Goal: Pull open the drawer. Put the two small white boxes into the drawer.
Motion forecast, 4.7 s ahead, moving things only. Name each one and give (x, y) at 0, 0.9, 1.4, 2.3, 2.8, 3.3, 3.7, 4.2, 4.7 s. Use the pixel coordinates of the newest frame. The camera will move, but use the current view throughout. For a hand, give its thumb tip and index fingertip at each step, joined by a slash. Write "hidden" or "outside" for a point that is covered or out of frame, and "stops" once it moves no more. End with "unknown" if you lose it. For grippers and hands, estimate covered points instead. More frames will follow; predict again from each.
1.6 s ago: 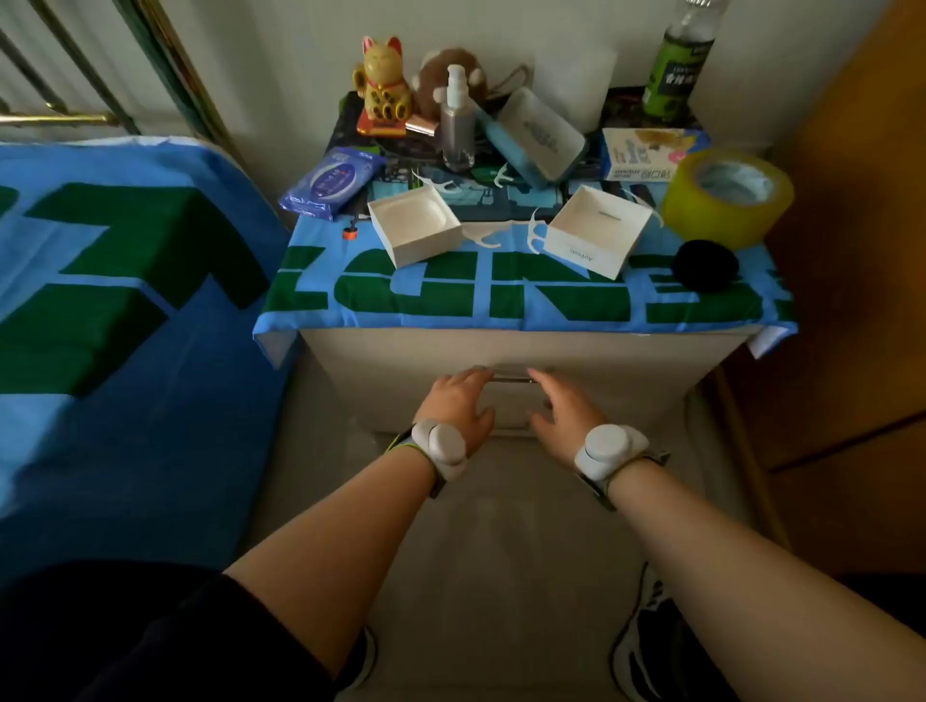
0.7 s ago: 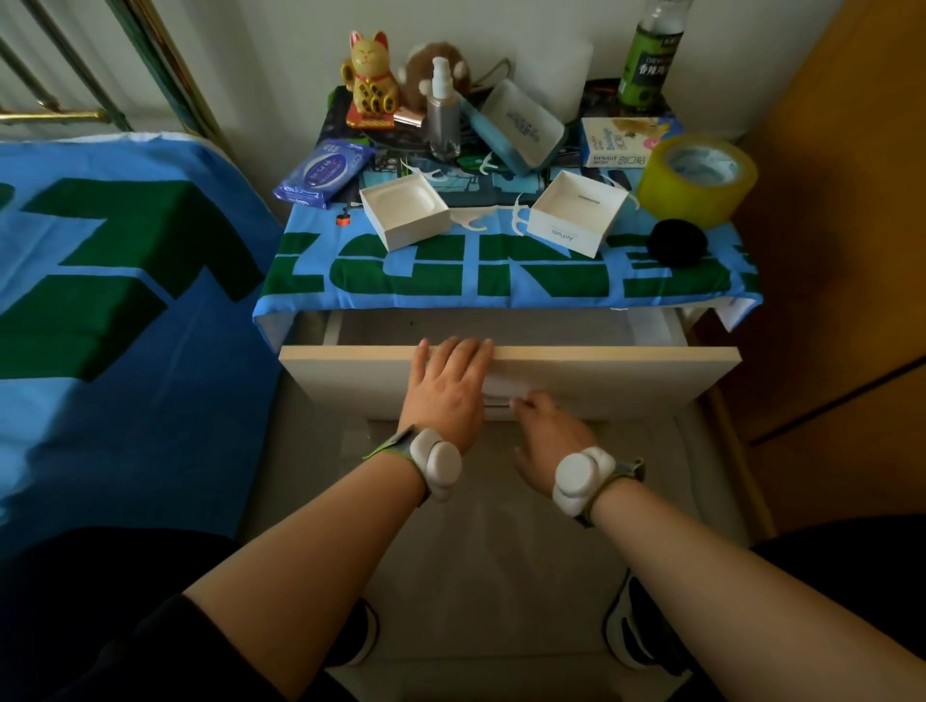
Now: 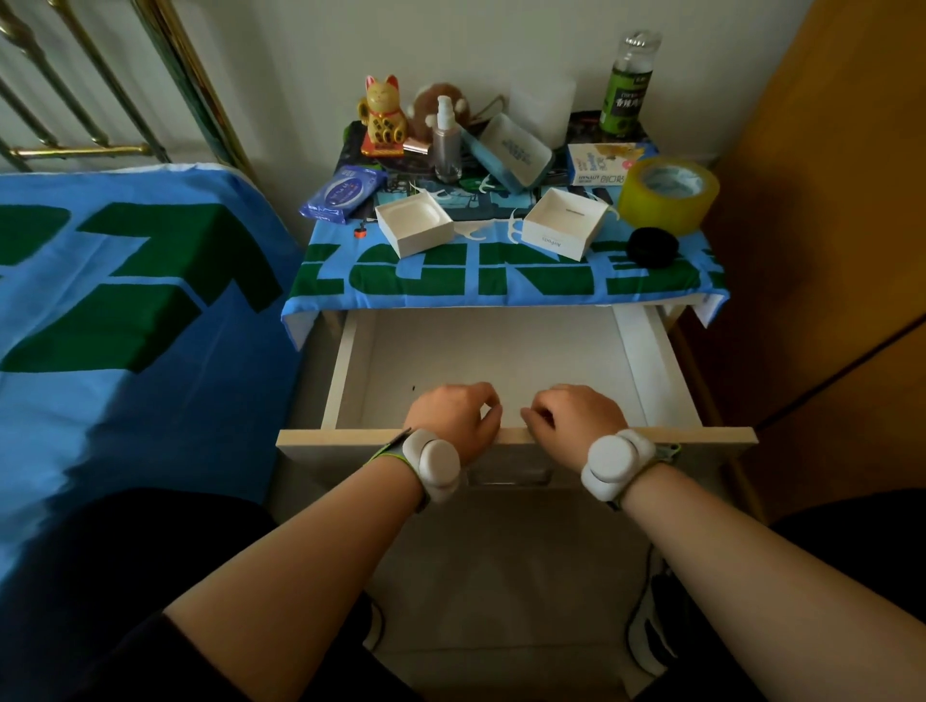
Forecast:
white nightstand drawer: (514, 401) (506, 433) stops
white box base: (414, 223) (414, 223) (414, 223) (460, 215) (465, 228) (451, 232) (435, 289) (435, 321) (435, 321)
white AirPods box lid: (564, 223) (564, 223) (564, 223) (554, 219) (556, 226) (540, 240) (487, 298) (466, 316) (452, 315)
left hand: (498, 400)/(494, 401) (462, 341)/(463, 320) (423, 243)/(378, 188) (473, 234)/(425, 171) (477, 246)/(432, 176) (459, 245)/(407, 175) (447, 298)/(387, 220) (439, 281)/(397, 251) (430, 280)/(414, 258)
right hand: (520, 407)/(536, 426) (508, 392)/(501, 384) (478, 262)/(478, 233) (543, 231)/(559, 193) (545, 248)/(588, 179) (532, 254)/(556, 162) (477, 282)/(500, 206) (451, 281)/(471, 235) (442, 263)/(456, 247)

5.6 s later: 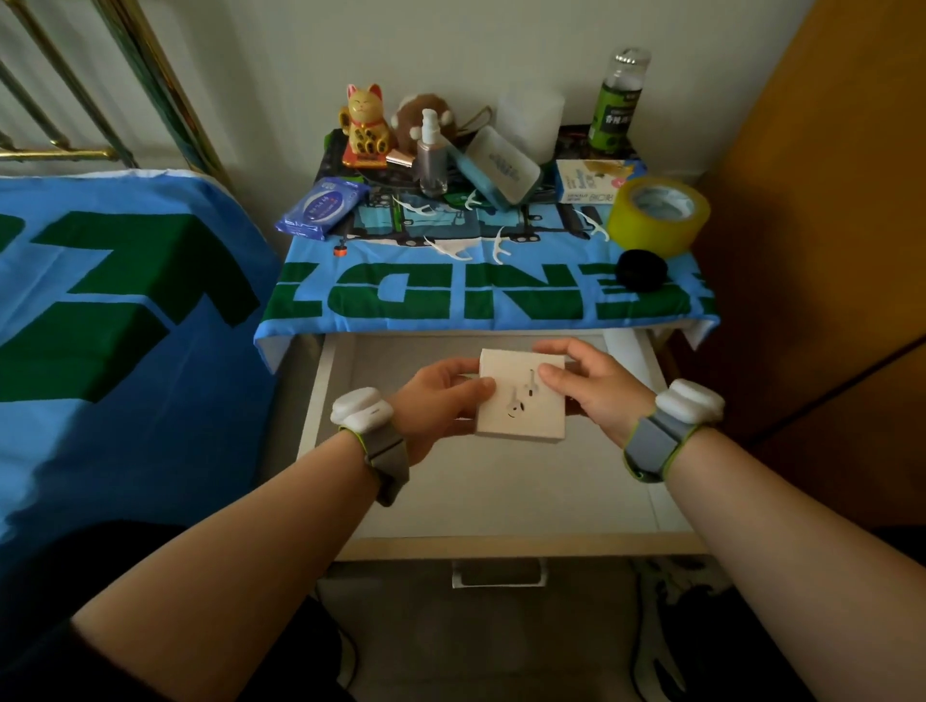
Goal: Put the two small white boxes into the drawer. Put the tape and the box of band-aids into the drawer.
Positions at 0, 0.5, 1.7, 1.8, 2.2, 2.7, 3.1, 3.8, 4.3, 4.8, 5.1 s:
white AirPods box lid: (521, 394) (589, 443) (630, 506) stops
roll of yellowish tape: (658, 216) (658, 216) (658, 216) (658, 216) (658, 216) (652, 211) (664, 195) (564, 212) (552, 199) (555, 200) (555, 191)
box of band-aids: (599, 180) (599, 180) (599, 180) (599, 180) (599, 180) (599, 180) (599, 180) (599, 180) (591, 173) (591, 181) (622, 143)
left hand: (491, 383)/(495, 367) (563, 422)/(563, 410) (588, 368)/(593, 352) (581, 331)/(585, 309) (599, 265)/(584, 225) (605, 248)/(597, 218) (600, 243)/(594, 216) (548, 205)/(526, 208) (529, 198)/(511, 194) stops
right hand: (539, 366)/(531, 349) (593, 413)/(586, 405) (614, 356)/(607, 343) (621, 326)/(617, 318) (653, 258)/(661, 239) (658, 237)/(660, 202) (661, 222)/(661, 204) (639, 185)/(640, 168) (577, 197)/(602, 151) (582, 197)/(614, 169) (606, 155)/(641, 142)

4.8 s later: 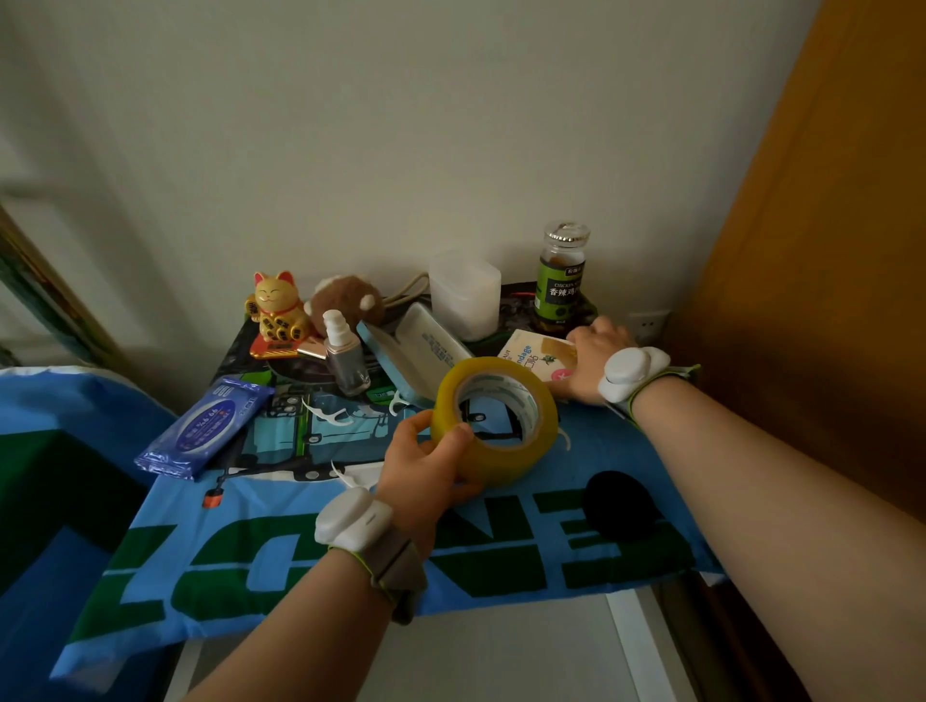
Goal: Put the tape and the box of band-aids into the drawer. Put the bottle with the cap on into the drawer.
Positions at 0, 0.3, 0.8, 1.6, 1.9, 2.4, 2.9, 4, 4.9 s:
roll of yellowish tape: (495, 420) (489, 426) outside outside outside outside stops
box of band-aids: (546, 362) (572, 340) (580, 654) outside outside outside outside outside outside
black bottle cap: (619, 505) (619, 505) (619, 505) (619, 505) (619, 505) (619, 505) (619, 505) (619, 505) (622, 460)
left hand: (465, 417)/(445, 404) (455, 428)/(438, 410) outside/(417, 641) outside outside outside outside (423, 584)/(414, 545) (540, 425)/(520, 390)
right hand: (537, 383)/(571, 341) (553, 360)/(596, 325) (568, 590)/(566, 510) outside/(600, 694) outside/(591, 697) outside outside (542, 577)/(549, 550) (596, 468)/(629, 403)

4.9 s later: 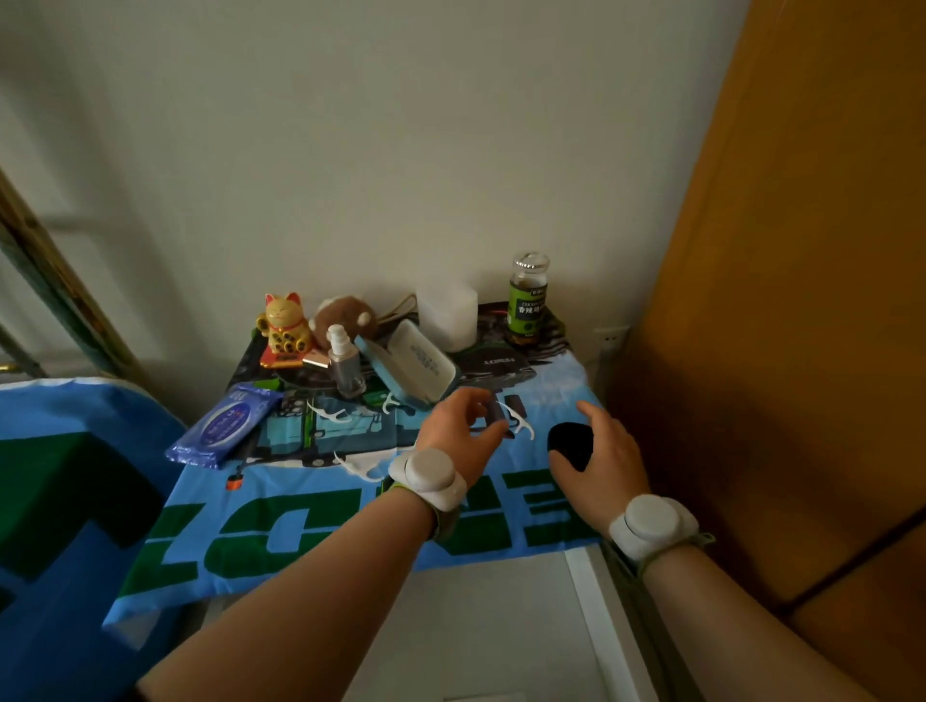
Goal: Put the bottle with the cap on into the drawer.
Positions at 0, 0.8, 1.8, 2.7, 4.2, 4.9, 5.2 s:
bottle with green label: (528, 298) (525, 298) (536, 284) (331, 576) (280, 624) (266, 629) (265, 633)
black bottle cap: (572, 444) (567, 379) (581, 377) (374, 567) (324, 607) (309, 610) (307, 619)
left hand: (506, 417)/(490, 390) (543, 300)/(495, 271) (564, 299)/(535, 254) (352, 619)/(344, 516) (317, 648)/(316, 543) (307, 647)/(301, 537) (309, 651)/(307, 543)
right hand: (551, 451)/(577, 400) (546, 378)/(573, 338) (554, 381)/(592, 325) (354, 618)/(372, 512) (298, 599)/(329, 577) (290, 608)/(324, 541) (281, 616)/(324, 580)

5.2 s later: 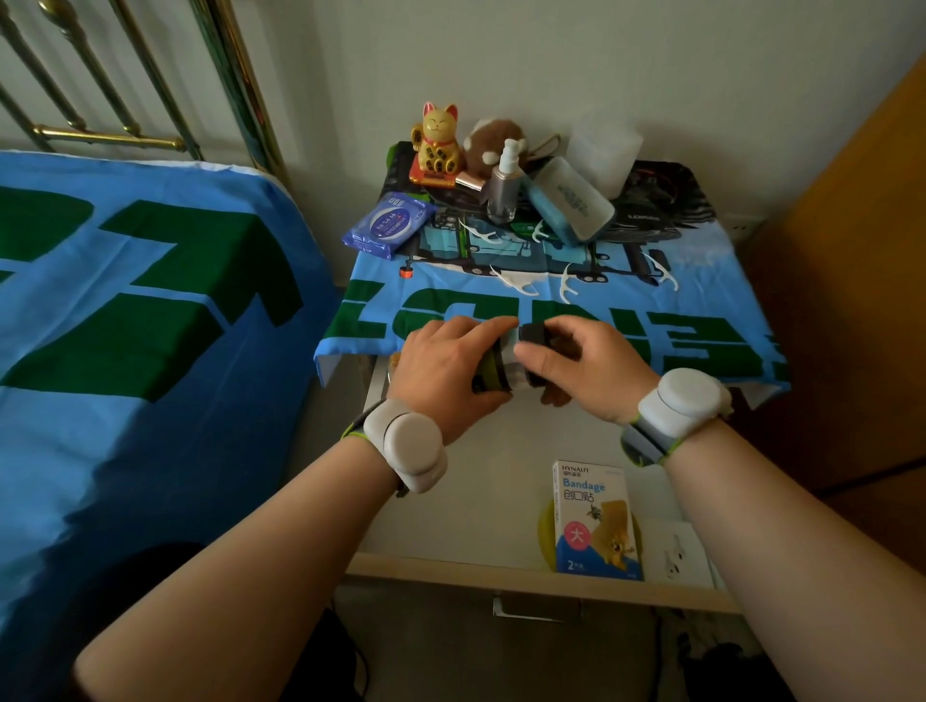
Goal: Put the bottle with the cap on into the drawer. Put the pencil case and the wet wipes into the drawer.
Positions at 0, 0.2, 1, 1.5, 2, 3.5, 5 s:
bottle with green label: (482, 365) (481, 363) (479, 360) (488, 377) (522, 475) (520, 509) (520, 509)
black bottle cap: (534, 352) (531, 345) (529, 340) (532, 352) (527, 404) (519, 457) (519, 457)
teal hinged pencil case: (569, 201) (569, 201) (569, 201) (569, 201) (569, 201) (569, 201) (595, 191)
left hand: (511, 387)/(513, 309) (509, 387)/(508, 306) (506, 382)/(504, 304) (520, 400)/(510, 323) (538, 437)/(513, 407) (528, 372)/(525, 352) (572, 182)/(561, 187)
right hand: (515, 345)/(520, 342) (517, 358)/(518, 305) (523, 361)/(523, 301) (517, 347)/(520, 331) (533, 407)/(532, 392) (546, 378)/(540, 358) (640, 214)/(641, 198)

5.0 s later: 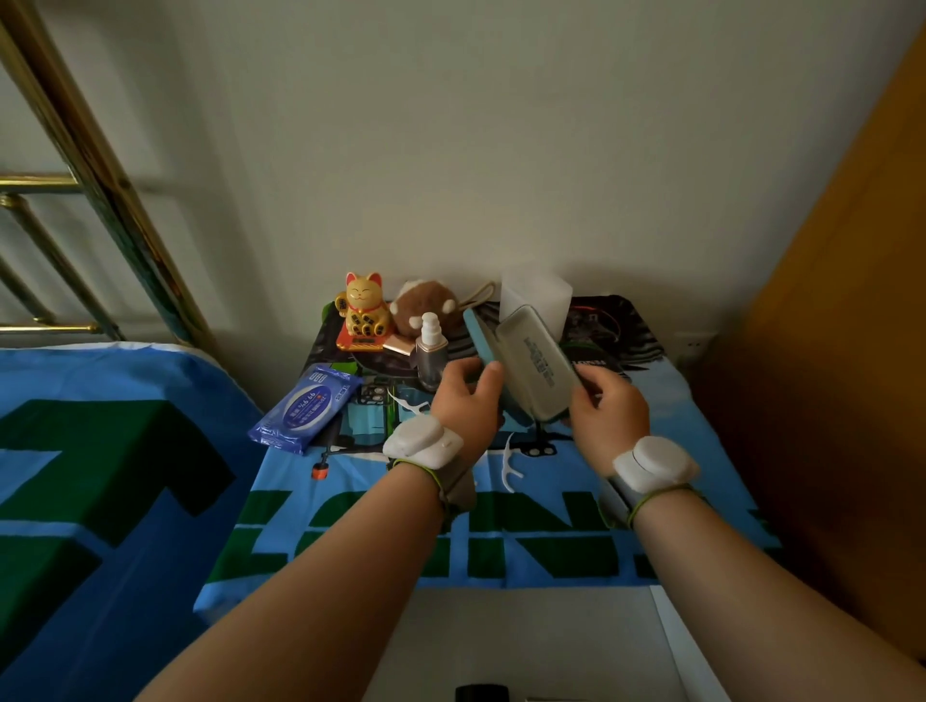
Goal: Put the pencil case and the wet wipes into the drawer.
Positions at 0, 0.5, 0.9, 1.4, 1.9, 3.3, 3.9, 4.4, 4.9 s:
teal hinged pencil case: (522, 365) (459, 457) (346, 509) (288, 512) (207, 498) (222, 529) outside outside outside
purple-blue wet wipes pack: (305, 407) (305, 407) (305, 407) (305, 407) (305, 407) (329, 436) (465, 672) outside outside
left hand: (494, 360)/(487, 360) (417, 459)/(429, 424) (312, 521)/(306, 471) (304, 535)/(281, 476) (208, 503)/(199, 474) (207, 519)/(208, 508) outside/(342, 676) outside outside
right hand: (575, 383)/(575, 362) (514, 435)/(469, 449) (403, 484)/(364, 476) (315, 527)/(316, 468) (304, 469)/(324, 443) (341, 458)/(340, 443) (495, 678)/outside outside outside

